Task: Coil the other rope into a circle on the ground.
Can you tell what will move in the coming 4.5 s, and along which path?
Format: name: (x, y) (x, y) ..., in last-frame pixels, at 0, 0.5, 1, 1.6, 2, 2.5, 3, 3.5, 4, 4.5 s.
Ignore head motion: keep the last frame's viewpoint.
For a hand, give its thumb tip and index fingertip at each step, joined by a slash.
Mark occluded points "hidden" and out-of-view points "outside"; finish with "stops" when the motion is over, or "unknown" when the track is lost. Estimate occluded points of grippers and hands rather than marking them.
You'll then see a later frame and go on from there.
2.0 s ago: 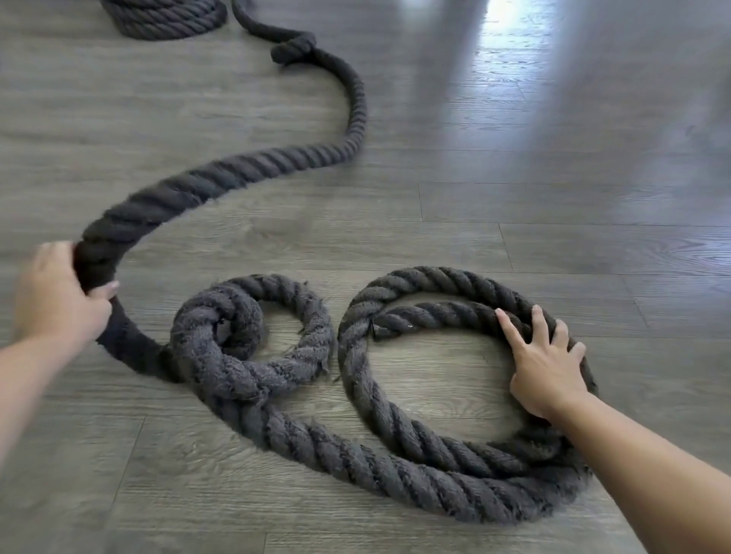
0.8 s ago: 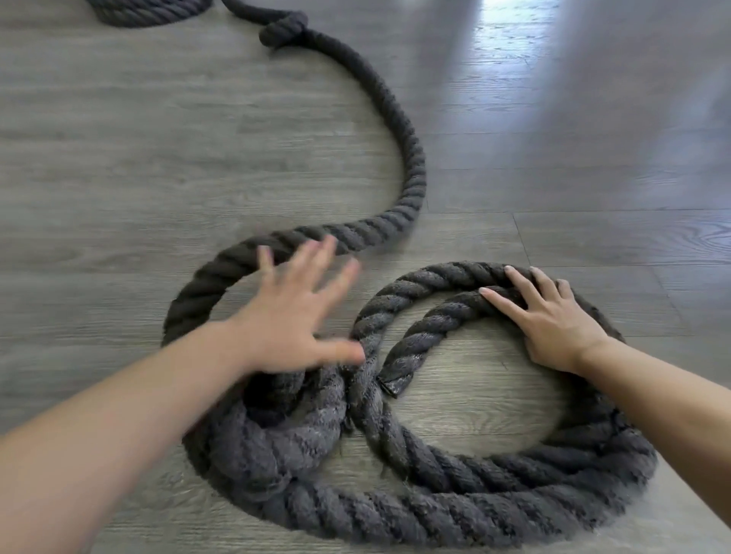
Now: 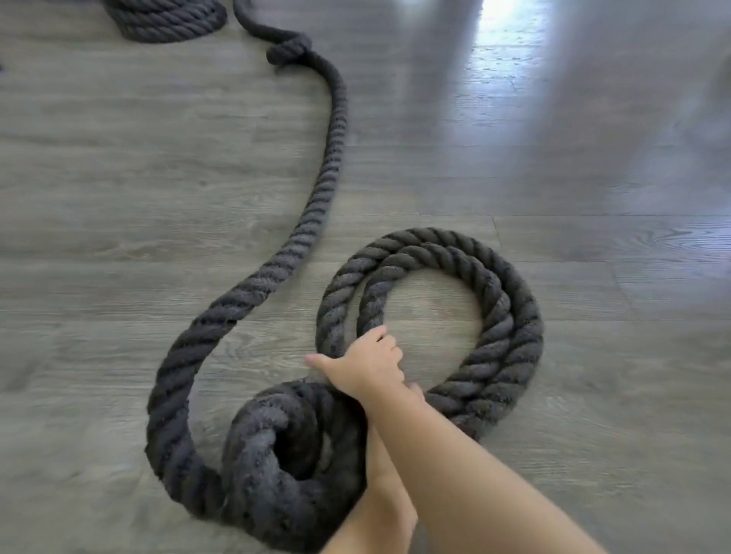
thick dark gray battle rope: (337, 320) (336, 336) (352, 338) (344, 332) (344, 328) (348, 324) (348, 324) (349, 323) (337, 327) (333, 295)
right hand: (310, 358)/(385, 330) (329, 386)/(372, 321) (374, 411)/(387, 336) (317, 390)/(378, 333) (299, 435)/(348, 350) (358, 459)/(357, 366) (393, 441)/(376, 359) (392, 443)/(374, 360) (423, 429)/(387, 372) (407, 417)/(376, 357)

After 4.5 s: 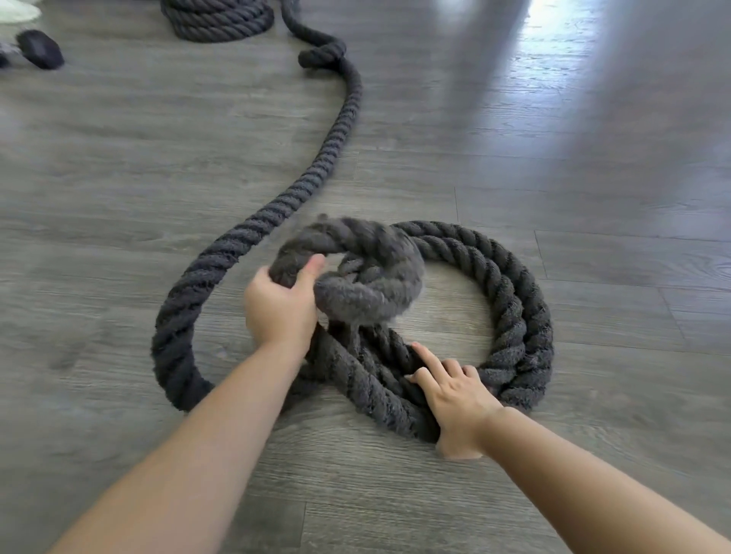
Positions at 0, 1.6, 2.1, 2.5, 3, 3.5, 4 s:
thick dark gray battle rope: (371, 303) (356, 335) (355, 332) (356, 329) (353, 319) (349, 311) (362, 312)
left hand: (309, 256)/(293, 279) (273, 426)/(279, 386) (226, 440)/(234, 397) (319, 408)/(313, 398) (335, 396)/(327, 401) (238, 410)/(225, 383) (362, 366)/(348, 344)
right hand: (438, 434)/(409, 369) (433, 433)/(410, 370) (429, 435)/(408, 370) (394, 456)/(407, 367) (333, 384)/(336, 349) (395, 359)/(377, 364) (420, 351)/(381, 370)

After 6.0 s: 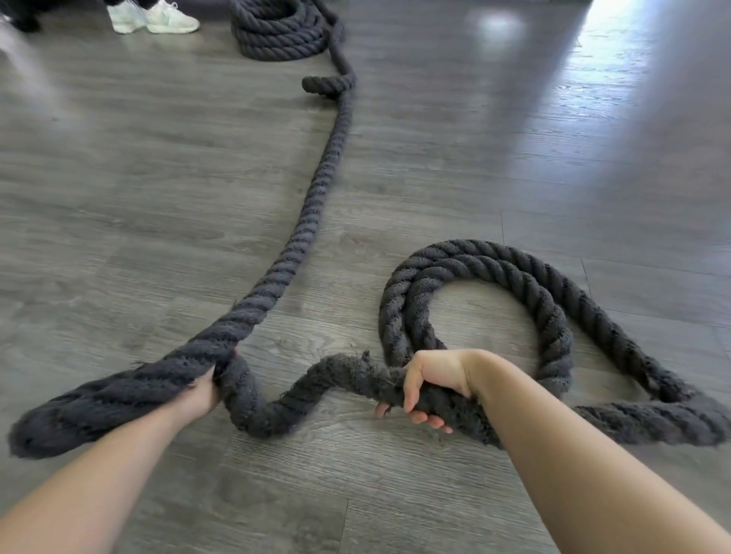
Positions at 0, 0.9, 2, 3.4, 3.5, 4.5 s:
thick dark gray battle rope: (397, 343) (407, 348) (401, 349) (323, 316) (320, 314) (339, 270)
left hand: (227, 373)/(219, 342) (387, 426)/(383, 412) (426, 462)/(419, 418) (409, 444)/(392, 355) (375, 443)/(375, 361) (422, 340)/(405, 310)
right hand: (408, 411)/(398, 415) (424, 475)/(425, 471) (529, 385)/(588, 360) (401, 344)/(475, 330) (400, 347)/(474, 328) (398, 264)/(417, 261)

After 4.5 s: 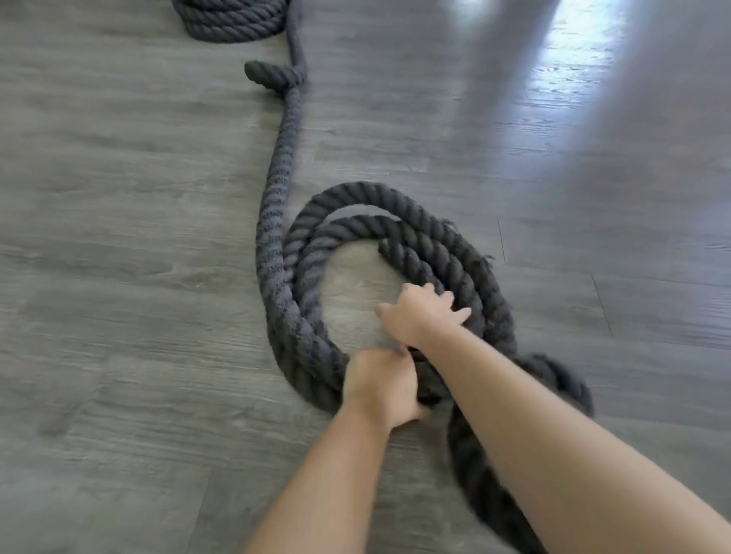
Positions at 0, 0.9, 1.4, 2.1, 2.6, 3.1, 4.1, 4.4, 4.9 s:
thick dark gray battle rope: (314, 314) (415, 225) (395, 201) (371, 169) (353, 141) (355, 119) (333, 128) (342, 125) (344, 107)
left hand: (420, 398)/(397, 357) (334, 356)/(316, 305) (366, 323)/(330, 287) (317, 296)/(307, 259) (392, 248)/(358, 231) (429, 208)/(386, 208) (352, 212)/(348, 177) (386, 203)/(364, 189) (346, 158)/(366, 130)
right hand: (386, 304)/(407, 294) (387, 271)/(405, 293) (390, 276)/(443, 280) (411, 238)/(448, 224) (411, 187)/(430, 166) (414, 169)/(430, 128) (407, 135)/(407, 94) (416, 140)/(456, 110) (417, 135)/(444, 88)

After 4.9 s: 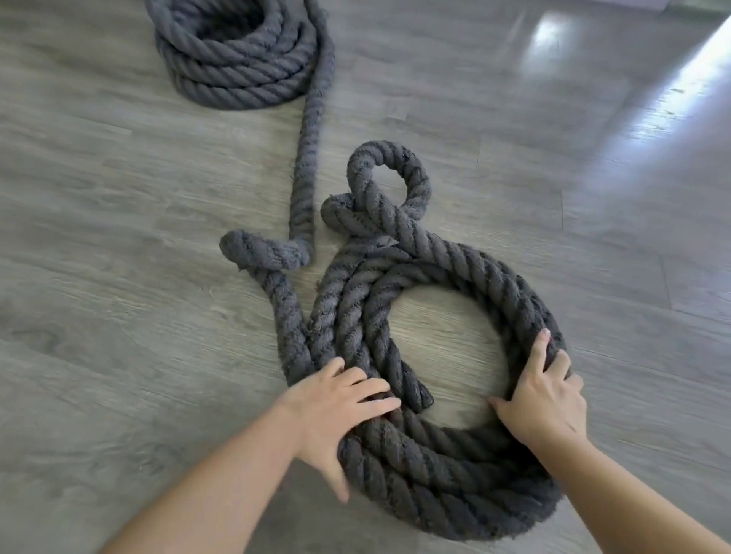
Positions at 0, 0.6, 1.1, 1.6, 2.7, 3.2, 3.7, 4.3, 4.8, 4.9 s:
thick dark gray battle rope: (368, 326) (383, 304) (397, 267) (400, 260) (403, 231) (407, 202) (407, 247) (411, 236) (408, 246) (408, 247)
left hand: (352, 496)/(398, 392) (408, 464)/(407, 387) (491, 401)/(454, 341) (492, 393)/(455, 334) (342, 255)/(317, 247) (295, 168)/(306, 175) (323, 199)/(307, 194) (344, 317)/(402, 254) (297, 289)/(316, 225) (303, 288)/(316, 223)
right hand: (484, 393)/(549, 329) (510, 352)/(546, 287) (524, 271)/(533, 210) (493, 315)/(511, 305) (471, 293)/(488, 313) unknown

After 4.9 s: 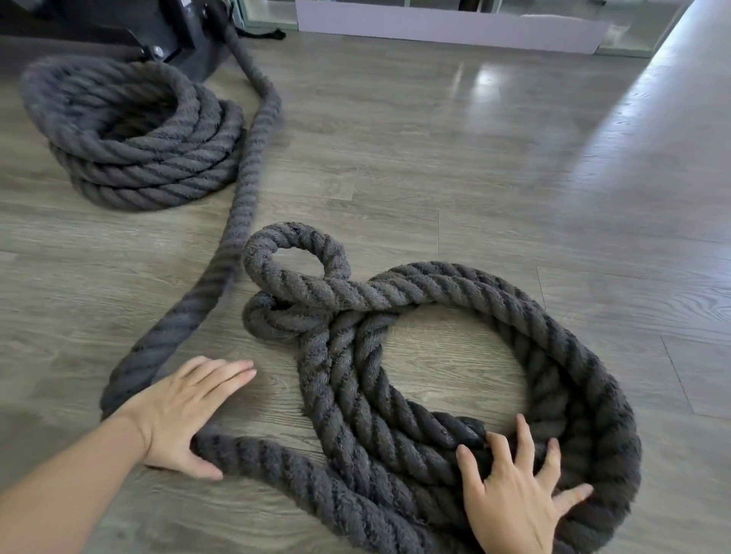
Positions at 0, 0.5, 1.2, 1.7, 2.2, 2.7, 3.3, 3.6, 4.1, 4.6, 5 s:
thick dark gray battle rope: (368, 383) (366, 350) (350, 320) (360, 314) (336, 276) (333, 254) (334, 233) stops
left hand: (229, 477)/(248, 363) (321, 510)/(398, 397) (450, 448)/(414, 346) (332, 345)/(337, 267) (331, 309)/(313, 269) (336, 315)/(315, 271) (348, 304)/(331, 273) (341, 324)/(318, 314) (353, 290)/(327, 268) (351, 298)/(328, 267) (356, 300)/(327, 273)
right hand: (456, 445)/(475, 436) (464, 434)/(478, 424) (422, 345)/(479, 346) (404, 335)/(459, 321) (401, 307)/(446, 282) (393, 284)/(428, 253) (387, 263)/(414, 233) (385, 259)/(411, 232) (384, 250)/(405, 224) (368, 257)/(449, 263) (365, 264)/(443, 255)

